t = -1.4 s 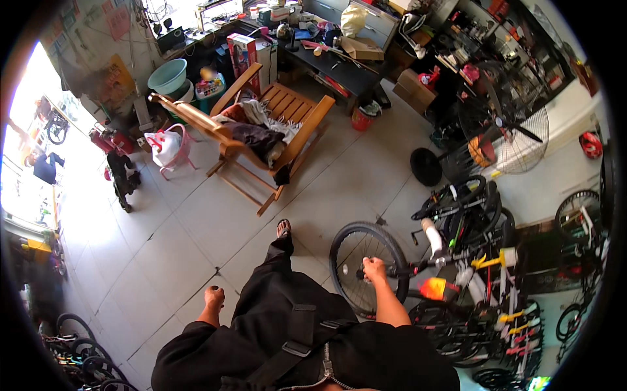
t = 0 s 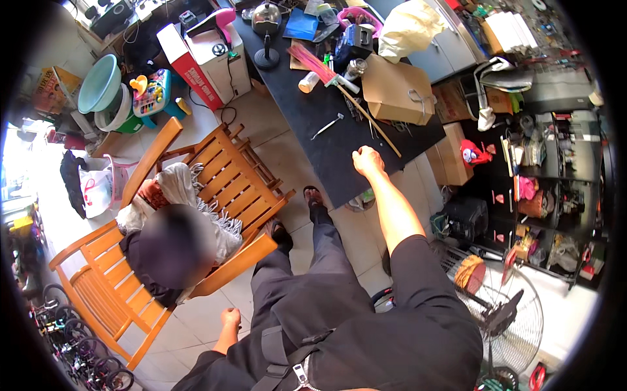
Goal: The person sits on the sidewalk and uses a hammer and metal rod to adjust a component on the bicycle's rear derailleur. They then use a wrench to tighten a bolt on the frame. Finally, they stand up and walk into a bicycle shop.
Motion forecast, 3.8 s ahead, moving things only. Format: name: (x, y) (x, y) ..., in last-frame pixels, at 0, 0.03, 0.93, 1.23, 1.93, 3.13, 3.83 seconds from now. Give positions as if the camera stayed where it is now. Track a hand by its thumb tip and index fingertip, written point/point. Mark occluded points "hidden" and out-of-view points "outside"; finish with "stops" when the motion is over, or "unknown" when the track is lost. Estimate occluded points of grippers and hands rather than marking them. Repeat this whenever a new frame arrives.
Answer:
black flashlight: (353, 110) (353, 110) (333, 109) (260, 185) (171, 380) (151, 383) outside
left hand: (237, 310)/(236, 310) (238, 311)/(237, 311) (288, 315)/(288, 318) (296, 329)/(296, 329) (223, 366)/(224, 363) outside outside
right hand: (355, 154)/(360, 154) (355, 148)/(361, 148) (333, 103)/(334, 108) (268, 161)/(246, 173) (160, 366)/(166, 364) (152, 378)/(150, 375) outside

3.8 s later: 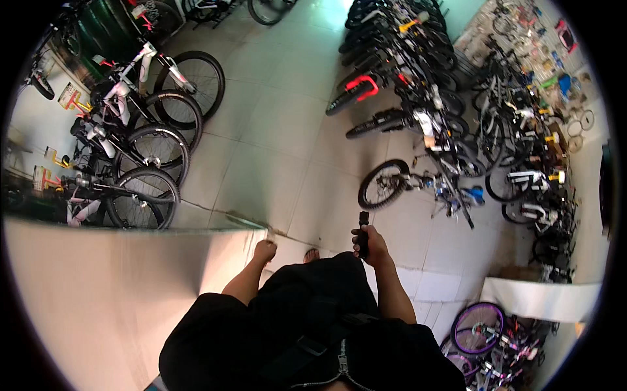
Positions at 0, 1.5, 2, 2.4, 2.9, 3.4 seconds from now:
black flashlight: (363, 235) (227, 2) outside (171, 3) (111, 23) (92, 37)
green plastic strip curtain: (98, 29) (98, 29) (98, 29) (98, 29) (98, 29) (65, 56)
left hand: (274, 246)/(275, 247) (193, 49)/(192, 54) (167, 25)/(164, 28) (140, 16)/(136, 18) (112, 20)/(109, 23) (71, 45)/(67, 48)
right hand: (364, 226)/(355, 233) (225, 5)/(227, 10) (185, 2)/(187, 5) (172, 5)/(174, 8) (110, 26)/(112, 28) (91, 41)/(93, 42)

